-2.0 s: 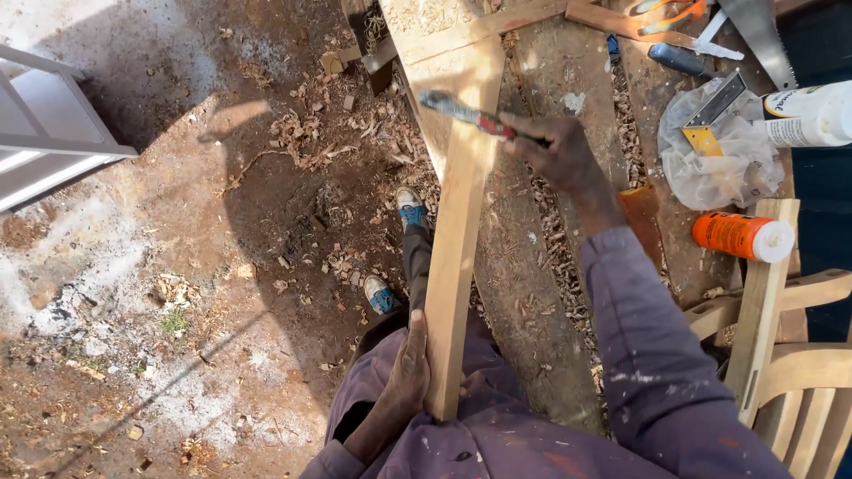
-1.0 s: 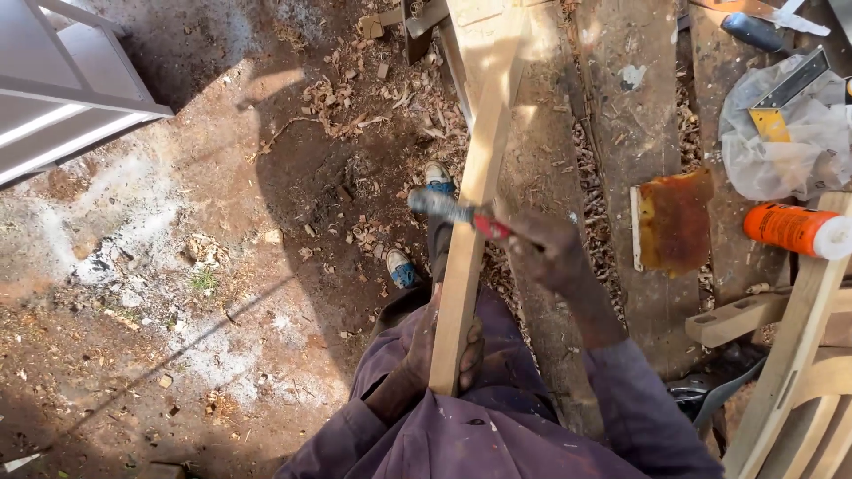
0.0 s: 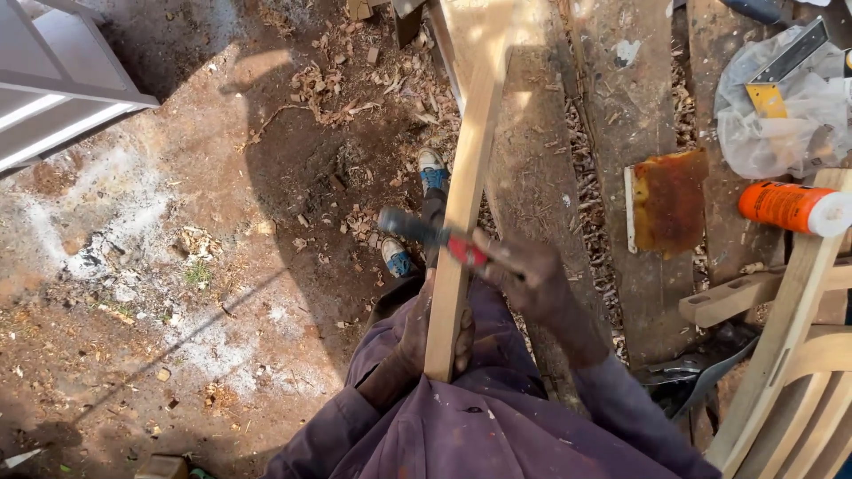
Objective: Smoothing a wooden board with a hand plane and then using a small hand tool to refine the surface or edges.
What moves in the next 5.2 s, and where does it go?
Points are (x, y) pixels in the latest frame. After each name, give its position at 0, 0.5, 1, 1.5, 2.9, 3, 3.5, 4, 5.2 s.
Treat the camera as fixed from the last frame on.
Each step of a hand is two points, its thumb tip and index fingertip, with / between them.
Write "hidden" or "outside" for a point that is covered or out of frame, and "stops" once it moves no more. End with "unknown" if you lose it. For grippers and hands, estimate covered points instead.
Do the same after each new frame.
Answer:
long curved wooden piece: (466, 186) (463, 190) (466, 180) (464, 189) (470, 165) (474, 156) (473, 153) (466, 166) (461, 178)
black and red spokeshave: (461, 247) (473, 164) (455, 296) outside outside outside (473, 176) (472, 136) (514, 220)
left hand: (426, 286)/(468, 323) (427, 275)/(468, 328) (425, 279)/(468, 323) (423, 280)/(471, 316) (459, 250)/(471, 302) (458, 250)/(471, 300) (459, 252)/(469, 301) (445, 247)/(465, 302) (420, 291)/(466, 319)
right hand: (488, 270)/(476, 240) (498, 182)/(487, 157) (485, 293)/(472, 271) (528, 14)/(522, 17) (546, 13)/outside outside (504, 176)/(490, 155) (498, 146)/(488, 122) (522, 255)/(525, 271)

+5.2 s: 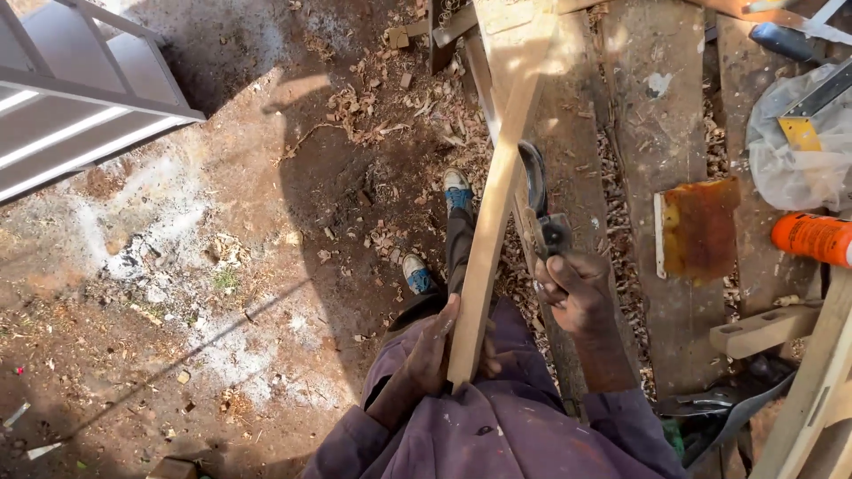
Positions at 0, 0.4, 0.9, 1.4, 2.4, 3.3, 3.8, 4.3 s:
long curved wooden piece: (497, 193) (488, 203) (495, 213) (488, 209) (491, 195) (493, 188) (493, 190) (498, 182)
black and red spokeshave: (549, 233) (483, 363) (473, 342) (465, 334) (463, 347) (457, 343) (443, 390) (485, 220)
left hand: (453, 299)/(496, 330) (444, 303)/(488, 332) (463, 302)/(507, 321) (442, 295)/(482, 314) (446, 295)/(490, 320) (439, 292)/(477, 316) (438, 286)/(470, 299) (437, 283)/(471, 315)
right hand: (556, 266)/(558, 283) (500, 393)/(477, 360) (495, 365)/(478, 338) (484, 351)/(470, 324) (494, 370)/(479, 342) (483, 355)/(468, 328) (469, 401)/(449, 372) (507, 258)/(493, 231)

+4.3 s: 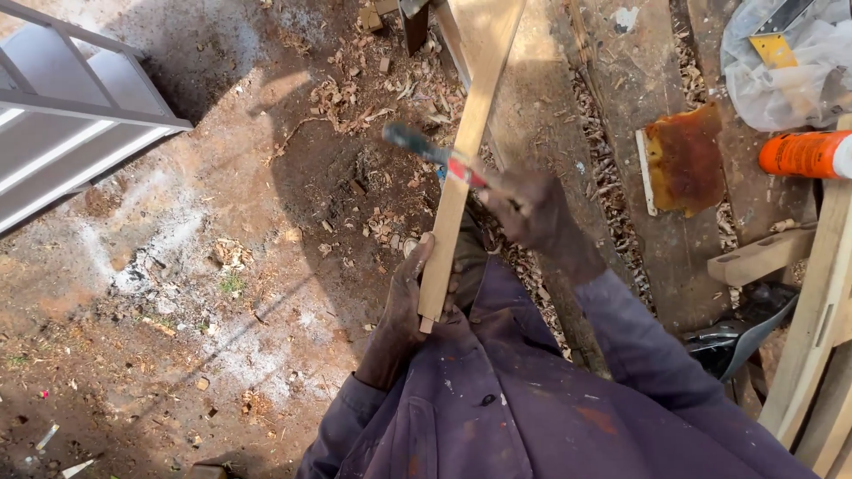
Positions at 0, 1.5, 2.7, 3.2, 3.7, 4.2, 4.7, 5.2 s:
long curved wooden piece: (470, 133) (474, 152) (509, 140) (496, 154) (500, 149) (492, 151) (503, 147) (491, 147)
black and red spokeshave: (459, 168) (584, 122) (479, 305) (488, 246) (491, 226) (471, 295) (471, 322) (463, 240)
left hand: (422, 240)/(461, 270) (440, 284)/(460, 267) (475, 242)/(483, 255) (472, 248)/(477, 271) (464, 245)/(469, 271) (461, 241)/(469, 268) (482, 242)/(487, 253) (405, 258)/(407, 262)
right hand: (484, 203)/(469, 179) (581, 152)/(565, 148) (494, 325)/(487, 295) (508, 275)/(498, 251) (511, 247)/(500, 224) (498, 305)/(491, 293) (501, 334)/(485, 304) (490, 265)/(475, 242)

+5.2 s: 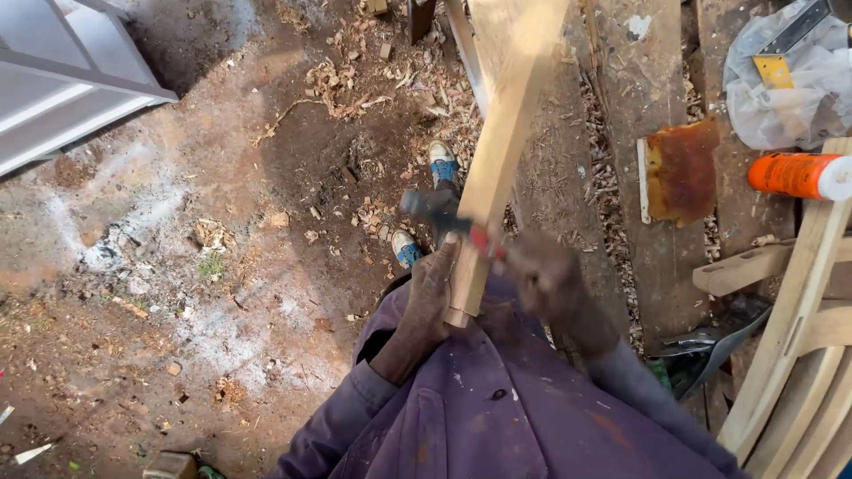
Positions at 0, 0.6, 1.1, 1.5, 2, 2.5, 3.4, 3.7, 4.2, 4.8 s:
long curved wooden piece: (501, 144) (501, 142) (505, 141) (506, 140) (547, 118) (485, 165) (508, 156) (494, 149) stops
black and red spokeshave: (477, 236) (544, 45) (475, 251) outside (640, 90) (559, 203) (509, 258) (514, 251) (538, 20) (518, 177)
left hand: (407, 249)/(407, 253) (457, 234)/(460, 271) (452, 260)/(446, 253) (449, 234)/(455, 256) (487, 253)/(468, 243) (462, 299)/(438, 284) (519, 285)/(478, 254) (497, 259)/(487, 219) (526, 15)/outside (500, 164)/(482, 166)
right hand: (503, 262)/(489, 239) (560, 74)/(558, 72) (509, 262)/(488, 237) (591, 8)/(586, 17) (608, 104)/(606, 97) (527, 214)/(524, 215) (532, 279)/(521, 242) (533, 261)/(522, 233) (560, 46)/(551, 27) (537, 190)/(523, 167)

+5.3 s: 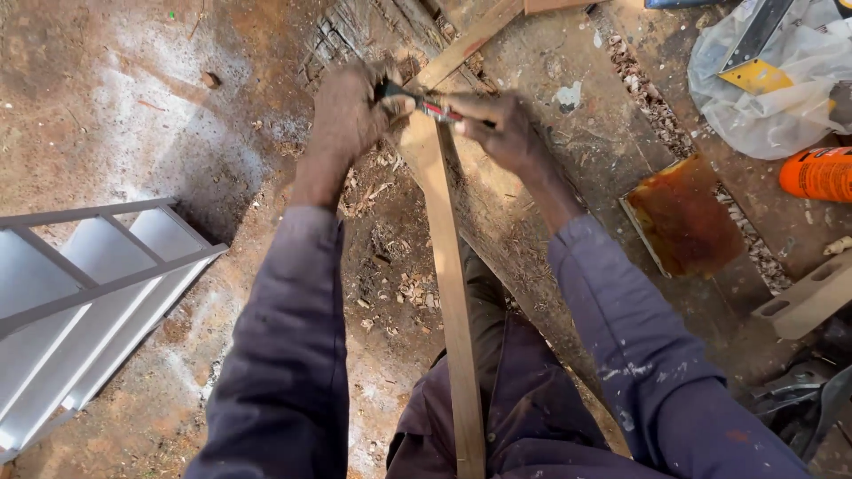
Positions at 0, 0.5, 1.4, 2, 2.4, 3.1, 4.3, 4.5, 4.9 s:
long curved wooden piece: (451, 293) (451, 293) (451, 293) (451, 293) (451, 293) (451, 293) (451, 293) (458, 287) (468, 312)
black and red spokeshave: (434, 109) (455, 209) (429, 95) (501, 445) (485, 283) (485, 343) (464, 94) (588, 283) outside
left hand: (421, 107)/(406, 97) (429, 221)/(414, 208) (410, 92)/(398, 87) (478, 470)/(467, 442) (462, 294)/(450, 263) (461, 363)/(450, 337) (380, 124)/(347, 107) (461, 406)/(473, 379) (479, 431)/(520, 460)
right hand: (464, 123)/(450, 103) (482, 214)/(460, 195) (454, 113)/(438, 92) (524, 443)/(502, 420) (507, 299)/(495, 274) (514, 357)/(497, 325) (478, 124)/(470, 128) (578, 305)/(552, 280) outside

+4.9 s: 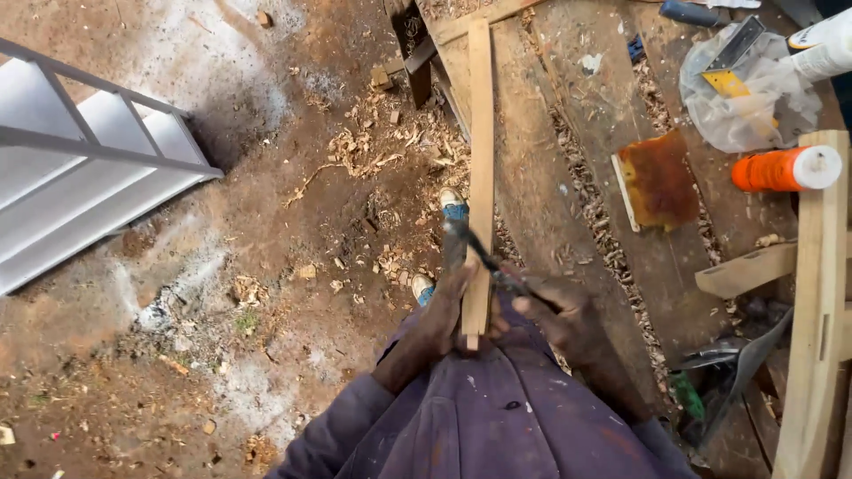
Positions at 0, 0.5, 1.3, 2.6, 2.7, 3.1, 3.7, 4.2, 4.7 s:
black and red spokeshave: (503, 277) (500, 262) (497, 333) (492, 332) (492, 334) (476, 296) (479, 280) (489, 306) (492, 313)
left hand: (475, 258)/(501, 299) (474, 250)/(505, 263) (475, 242)/(513, 273) (477, 274)/(507, 280) (448, 287)/(504, 270) (453, 255)/(485, 262) (465, 263)/(495, 281) (459, 253)/(489, 268) (468, 244)/(494, 281)
right hand: (519, 298)/(512, 296) (517, 303)/(505, 286) (512, 357)/(504, 330) (511, 353)/(503, 324) (508, 355)/(500, 326) (497, 299)/(480, 280) (502, 301)/(493, 274) (511, 318)/(496, 295) (509, 321)/(500, 290)

